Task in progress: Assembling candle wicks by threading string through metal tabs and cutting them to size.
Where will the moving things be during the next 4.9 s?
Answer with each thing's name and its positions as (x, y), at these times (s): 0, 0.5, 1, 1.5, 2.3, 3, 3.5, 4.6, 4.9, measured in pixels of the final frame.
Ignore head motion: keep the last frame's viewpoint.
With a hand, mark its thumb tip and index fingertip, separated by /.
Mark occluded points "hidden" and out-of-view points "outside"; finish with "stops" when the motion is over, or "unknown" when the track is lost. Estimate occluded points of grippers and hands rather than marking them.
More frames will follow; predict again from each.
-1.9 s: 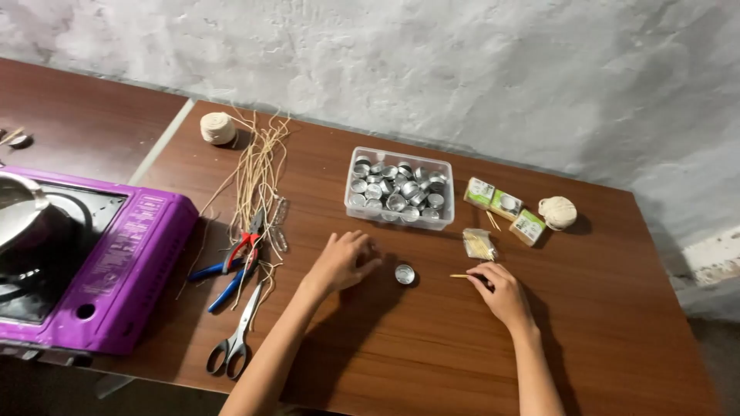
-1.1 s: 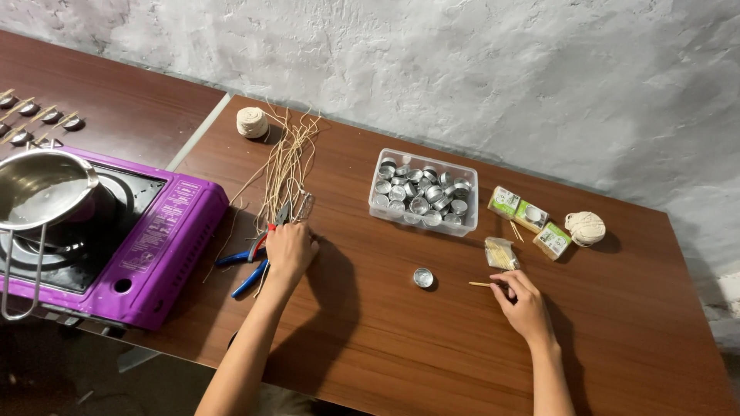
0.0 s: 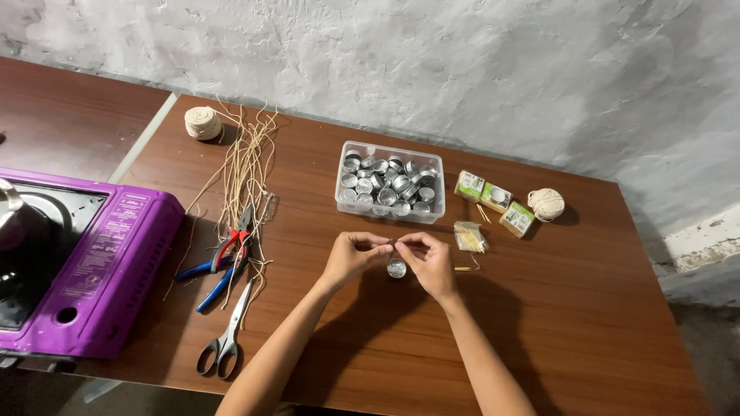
bundle of thin wire: (390, 244) (384, 250) (383, 255) (388, 254) (390, 239) (391, 244) (395, 245) (400, 249) (408, 245)
right hand: (395, 245)/(397, 241) (399, 244)/(400, 241) (404, 245)/(403, 236) (398, 256)/(407, 232) (404, 251)/(412, 234) (394, 254)/(395, 239) (400, 252)/(396, 241) (403, 250)/(404, 242) (411, 249)/(413, 252)

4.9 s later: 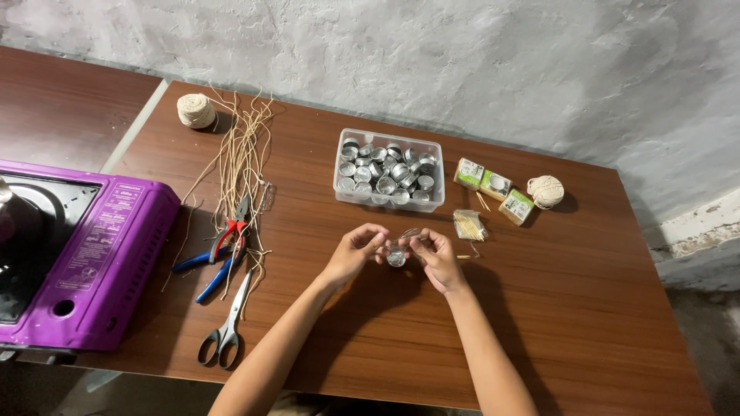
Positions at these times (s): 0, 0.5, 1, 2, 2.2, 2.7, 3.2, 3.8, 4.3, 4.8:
black-handled scissors: (228, 326) (228, 326) (228, 326) (228, 326) (228, 326) (235, 353) (327, 321) (365, 316) stops
bundle of thin wire: (407, 235) (412, 229) (421, 224) (388, 250) (356, 245) (266, 247) (310, 240) (348, 243) (353, 242) (361, 231)
strand of waxed string: (261, 267) (261, 267) (261, 267) (261, 267) (261, 267) (279, 280) (296, 291) (276, 267) stops
left hand: (383, 234)/(388, 232) (389, 242)/(382, 233) (398, 255)/(395, 249) (388, 265)/(392, 254) (360, 260)/(360, 249) (278, 251)/(267, 224) (316, 238)/(312, 234) (357, 257)/(347, 234) (359, 257)/(352, 234) (359, 231)/(360, 231)
right hand: (410, 239)/(412, 241) (416, 231)/(420, 237) (425, 229)/(429, 237) (387, 253)/(395, 254) (370, 249)/(365, 237) (243, 357)/(235, 340) (343, 338)/(337, 329) (352, 252)/(351, 237) (359, 242)/(357, 242) (368, 228)/(376, 223)

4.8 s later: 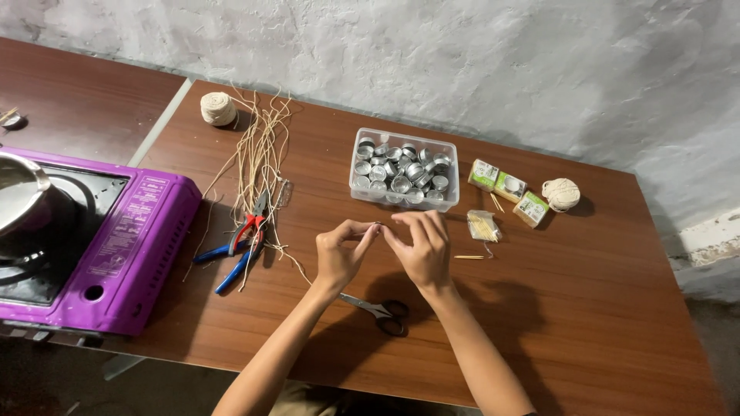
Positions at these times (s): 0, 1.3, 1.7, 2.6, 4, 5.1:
black-handled scissors: (378, 310) (378, 310) (378, 310) (378, 310) (420, 293) (404, 284)
bundle of thin wire: (378, 226) (381, 235) (381, 237) (364, 239) (387, 258) (384, 261)
left hand: (376, 227)/(377, 226) (387, 243)/(379, 236) (386, 242)/(381, 236) (358, 238)/(357, 236) (383, 261)/(384, 260) (377, 260)/(379, 264)
right hand: (385, 224)/(393, 219) (385, 234)/(385, 238) (384, 239)/(385, 240) (391, 299)/(389, 286) (427, 315)/(402, 296) (394, 295)/(396, 301)

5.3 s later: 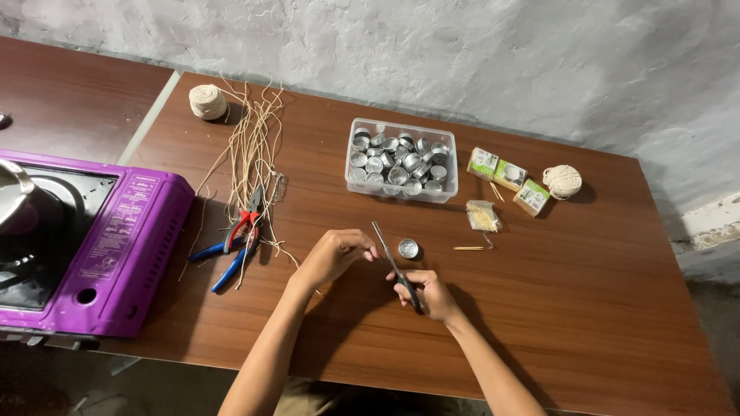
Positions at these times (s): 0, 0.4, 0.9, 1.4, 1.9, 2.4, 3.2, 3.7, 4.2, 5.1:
black-handled scissors: (401, 277) (401, 275) (404, 268) (381, 288) (367, 287) stops
bundle of thin wire: (379, 257) (377, 256) (359, 237) (335, 213) (303, 224) (307, 223) (315, 221) stops
wooden toothpicks: (468, 247) (468, 247) (468, 247) (468, 247) (468, 247) (468, 247) (468, 247) (467, 250) (427, 240) (418, 236)
short piece of thin wire: hidden hidden hidden hidden hidden (405, 219) (399, 223) (396, 217) (414, 236) (412, 235)
left hand: (374, 257)/(374, 257) (373, 255)/(373, 255) (349, 232)/(348, 230) (328, 210)/(329, 203) (297, 219)/(296, 212) (345, 209)/(336, 202) (397, 216)/(400, 219) (398, 216)/(400, 219) (415, 237)/(413, 229) (415, 234)/(414, 231)
right hand: (390, 287)/(394, 298) (393, 285)/(395, 298) (393, 284)/(393, 283) (394, 306)/(389, 281) (409, 241)/(410, 236) (401, 225)/(402, 225) (470, 239)/(468, 231) (469, 255)/(474, 255) (426, 247)/(425, 244) (420, 242)/(415, 236)

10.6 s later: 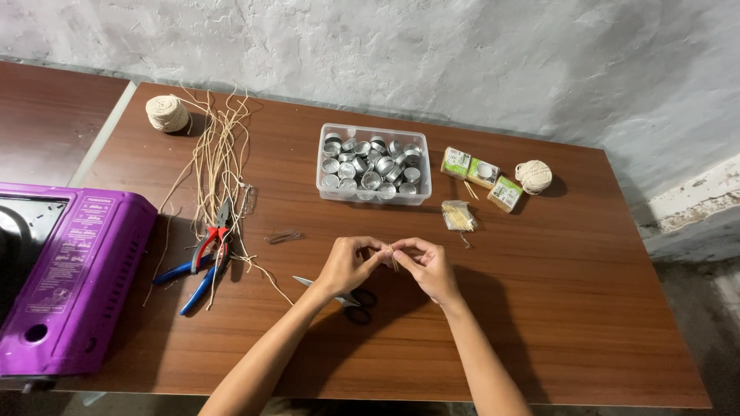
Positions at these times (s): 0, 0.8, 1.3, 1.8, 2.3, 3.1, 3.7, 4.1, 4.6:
wooden toothpicks: (393, 258) (389, 240) (394, 239) (387, 247) (384, 258) (389, 253) (383, 260) (385, 258) (394, 243)
left hand: (393, 256)/(393, 251) (390, 245)/(390, 242) (388, 251)/(390, 244) (372, 252)/(367, 253) (375, 253)/(378, 247) (387, 258)/(385, 249) (378, 260)/(380, 256) (379, 255)/(385, 257) (389, 251)/(389, 247)
right hand: (392, 252)/(390, 244) (394, 247)/(388, 240) (400, 243)/(393, 237) (398, 250)/(388, 245) (390, 257)/(382, 252) (393, 255)/(387, 250) (387, 261)/(381, 260) (387, 258)/(383, 260) (399, 247)/(395, 240)

